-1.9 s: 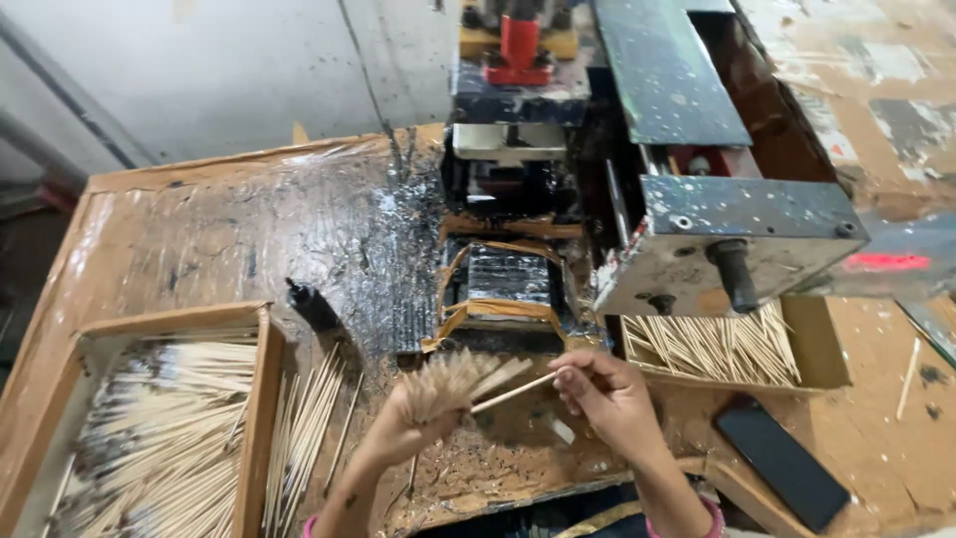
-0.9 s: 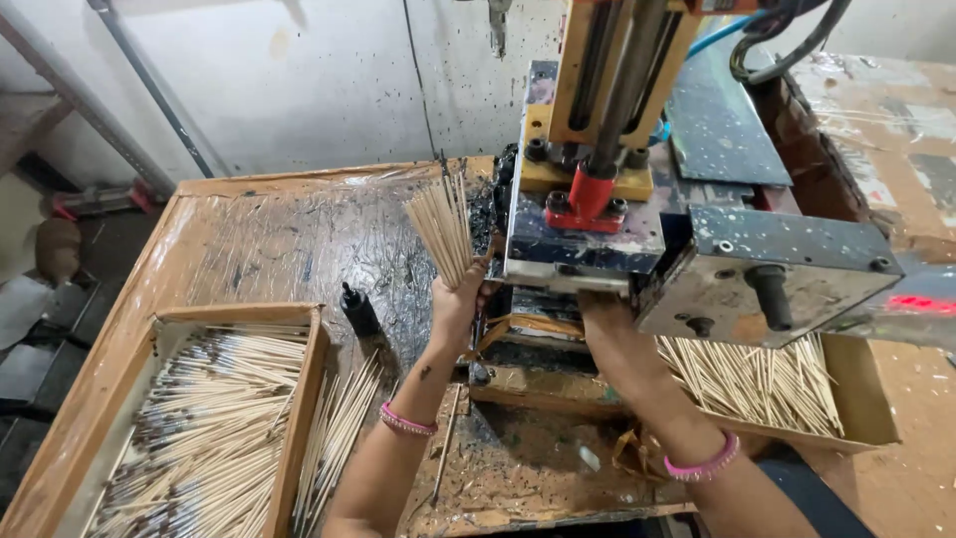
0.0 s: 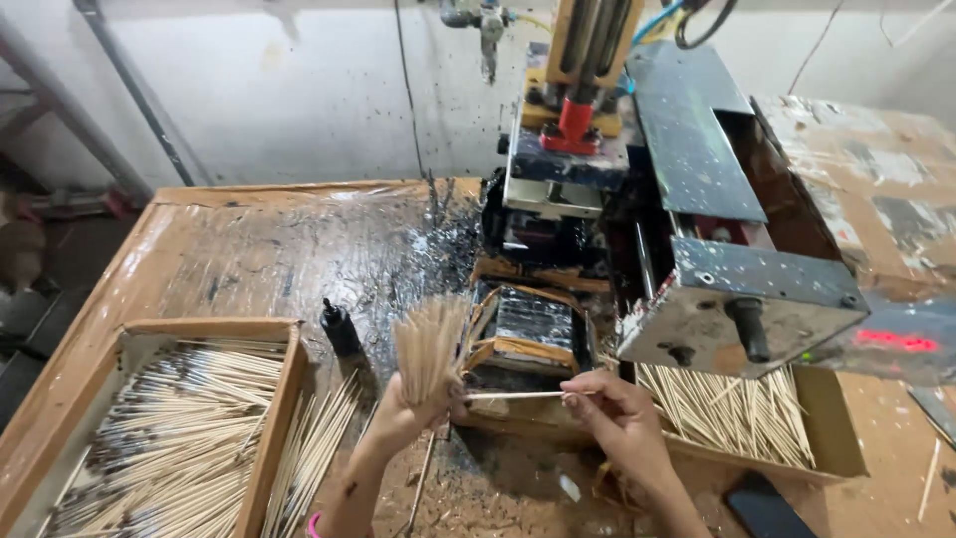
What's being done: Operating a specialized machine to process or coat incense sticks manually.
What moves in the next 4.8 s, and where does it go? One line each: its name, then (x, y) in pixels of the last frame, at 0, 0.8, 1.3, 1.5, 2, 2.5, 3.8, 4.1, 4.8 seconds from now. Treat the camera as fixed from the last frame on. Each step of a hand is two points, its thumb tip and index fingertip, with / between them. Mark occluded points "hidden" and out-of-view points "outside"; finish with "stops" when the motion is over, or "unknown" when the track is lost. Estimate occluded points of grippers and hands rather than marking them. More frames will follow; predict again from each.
bundle of wooden sticks: (427, 353) (347, 357) (314, 359) (406, 427) (399, 278) (431, 269) (405, 269) (437, 267) (417, 287)
single wooden stick: hidden hidden hidden (479, 420) (500, 324) (520, 323) hidden hidden hidden
single wooden stick: hidden hidden hidden hidden hidden hidden (500, 322) (522, 321) (518, 316)
left hand: (453, 388)/(461, 389) (429, 305)/(431, 303) (360, 437)/(359, 422) (429, 457)/(437, 452) (443, 303)/(448, 306) (465, 302)/(474, 297) (442, 299)/(452, 300) (469, 304)/(480, 294) (456, 312)/(463, 301)
right hand: (578, 394)/(571, 383) (576, 377)/(575, 357) (666, 434)/(668, 444) (642, 462)/(638, 438) (587, 344)/(549, 326) (591, 362)/(571, 329) (567, 362)/(544, 337) (591, 356)/(571, 325) (582, 347)/(571, 319)

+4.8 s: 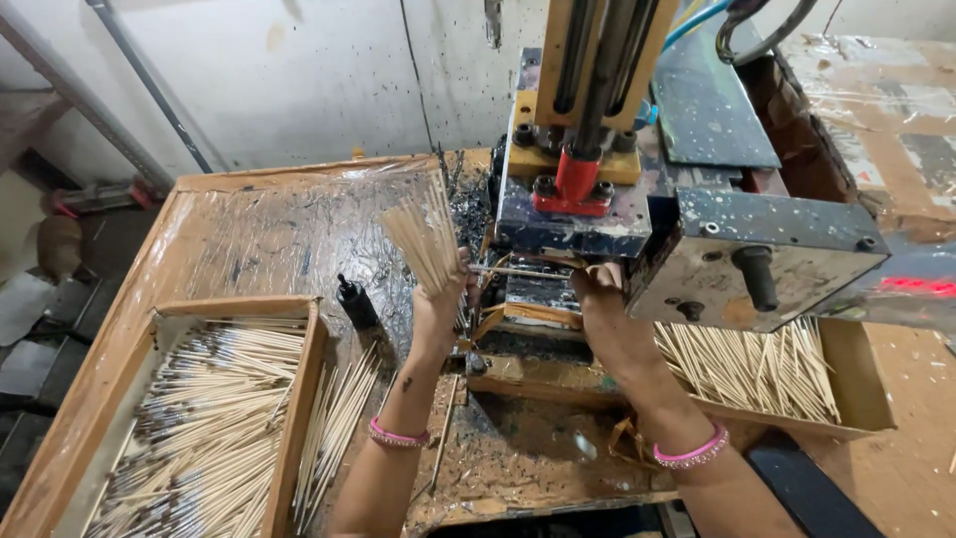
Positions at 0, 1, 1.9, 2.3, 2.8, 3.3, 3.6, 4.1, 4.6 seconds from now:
bundle of wooden sticks: (426, 248) (406, 246) (411, 289) (488, 377) (413, 237) (440, 231) (439, 241) (371, 383) (424, 271)
single wooden stick: hidden hidden hidden (555, 385) (514, 276) (526, 277) (532, 277) hidden hidden
left hand: (465, 271)/(472, 259) (446, 268)/(452, 280) (444, 298)/(456, 293) (494, 395)/(498, 401) (459, 255)/(465, 258) (479, 262)/(486, 256) (475, 267)/(478, 275) (393, 391)/(400, 386) (454, 299)/(463, 310)
right hand: (590, 299)/(578, 272) (573, 300)/(543, 294) (600, 306)/(597, 299) (638, 411)/(631, 384) (582, 295)/(557, 274) (593, 312)/(583, 285) (594, 287)/(587, 275) (690, 399)/(703, 378) (561, 340)/(555, 329)

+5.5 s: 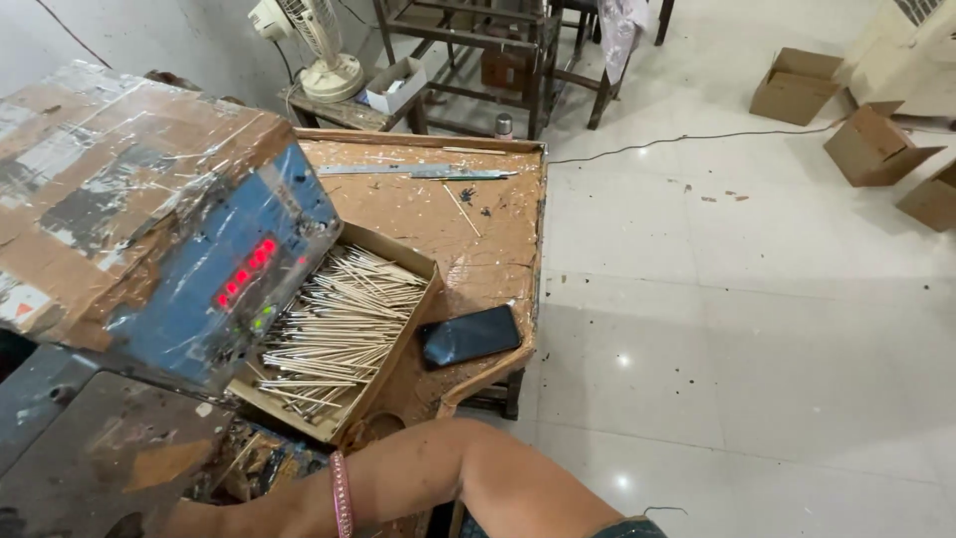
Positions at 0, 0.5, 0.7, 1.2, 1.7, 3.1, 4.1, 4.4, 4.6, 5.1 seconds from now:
right hand: (231, 505)/(217, 492) outside outside outside outside outside (361, 424)/(339, 402) outside outside outside

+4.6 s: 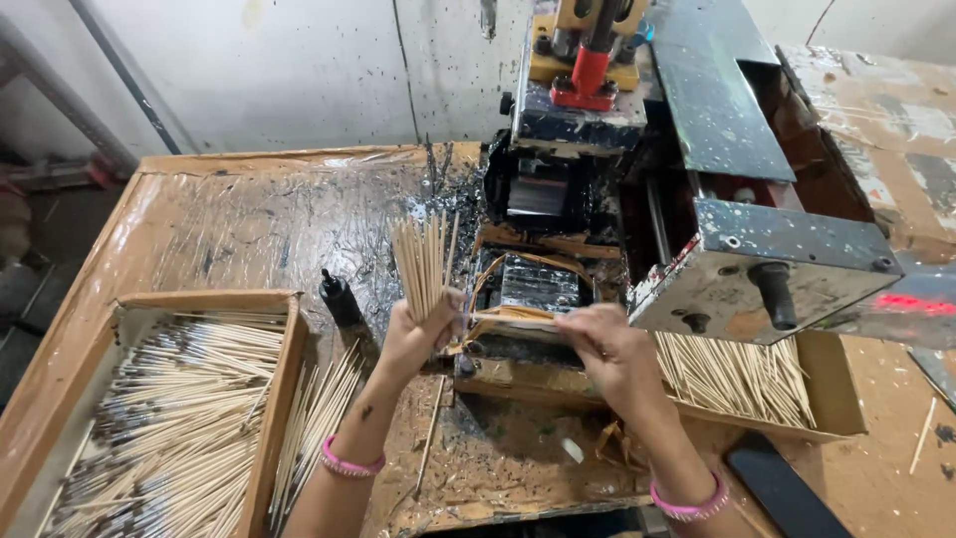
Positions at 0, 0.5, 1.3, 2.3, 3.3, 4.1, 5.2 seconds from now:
bundle of wooden sticks: (423, 269) (437, 230) (360, 361) (435, 230) (518, 409) (439, 237) (517, 399)
single wooden stick: (515, 318) (527, 279) hidden hidden hidden hidden hidden
single wooden stick: hidden hidden hidden hidden (578, 393) (525, 285) hidden
left hand: (456, 304)/(468, 309) (470, 256)/(480, 250) (379, 395)/(388, 394) (470, 262)/(483, 253) (501, 409)/(509, 404) (469, 271)/(466, 287) (513, 409)/(520, 413)
right hand: (571, 336)/(558, 324) (595, 309)/(582, 285) (697, 395)/(699, 377) (587, 318)/(576, 287) (626, 418)/(617, 395) (585, 317)/(574, 290) (600, 404)/(593, 392)

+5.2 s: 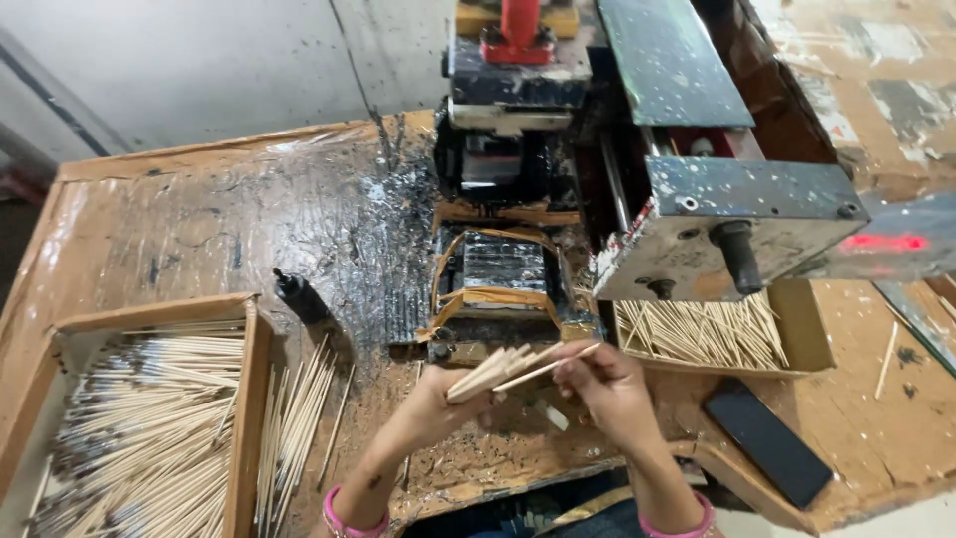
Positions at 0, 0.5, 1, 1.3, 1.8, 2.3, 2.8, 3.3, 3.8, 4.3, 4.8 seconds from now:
bundle of wooden sticks: (485, 374) (388, 207) (386, 216) (381, 335) (481, 425) (376, 202) (392, 211) (333, 323) (446, 323) (397, 200) (396, 207)
single wooden stick: (544, 369) (487, 252) (483, 259) (480, 263) hidden hidden hidden hidden hidden hidden hidden
single wooden stick: hidden hidden hidden hidden (534, 394) (479, 250) hidden hidden hidden hidden hidden
single wooden stick: hidden hidden hidden hidden hidden hidden hidden hidden (519, 344) (493, 244) (496, 247)
left hand: (482, 384)/(490, 386) (426, 245)/(425, 260) (425, 243)/(425, 263) (398, 327)/(410, 327) (473, 399)/(481, 401) (417, 236)/(421, 257) (429, 240)/(430, 260) (374, 343)/(383, 339) (453, 355)/(461, 367) (436, 237)/(430, 252) (428, 247)/(428, 263)
right hand: (567, 369)/(560, 358) (559, 274)/(528, 247) (567, 284)/(548, 264) (575, 306)/(568, 278) (571, 380)/(563, 360) (551, 268)/(521, 251) (568, 288)/(551, 258) (666, 330)/(667, 314) (583, 331)/(571, 325) (552, 272)/(539, 248) (562, 270)/(548, 243)

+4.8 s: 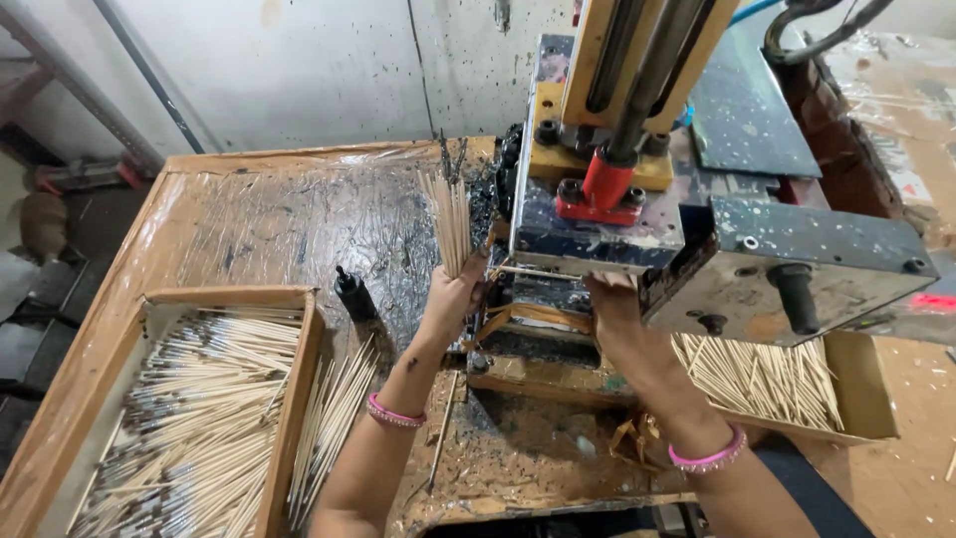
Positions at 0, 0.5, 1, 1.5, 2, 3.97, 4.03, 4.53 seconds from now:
bundle of wooden sticks: (451, 227) (357, 372) (496, 349) (473, 220) (431, 263) hidden (406, 358) (447, 249)
single wooden stick: hidden hidden (536, 359) (548, 276) (546, 296) hidden hidden hidden
single wooden stick: hidden hidden hidden hidden hidden (530, 397) (531, 402) (529, 296)
left hand: (475, 267)/(474, 281) (398, 381)/(409, 383) (488, 377)/(496, 384) (492, 259)/(493, 278) (461, 287)/(474, 291) (492, 373)/(502, 368) (473, 378)/(480, 370) (478, 278)/(485, 269)
right hand: (603, 302)/(592, 275) (677, 398)/(690, 379) (568, 344)/(554, 331) (600, 317)/(592, 282) (617, 319)/(602, 296) (611, 432)/(598, 394) (604, 432)/(591, 397) (603, 320)/(572, 298)

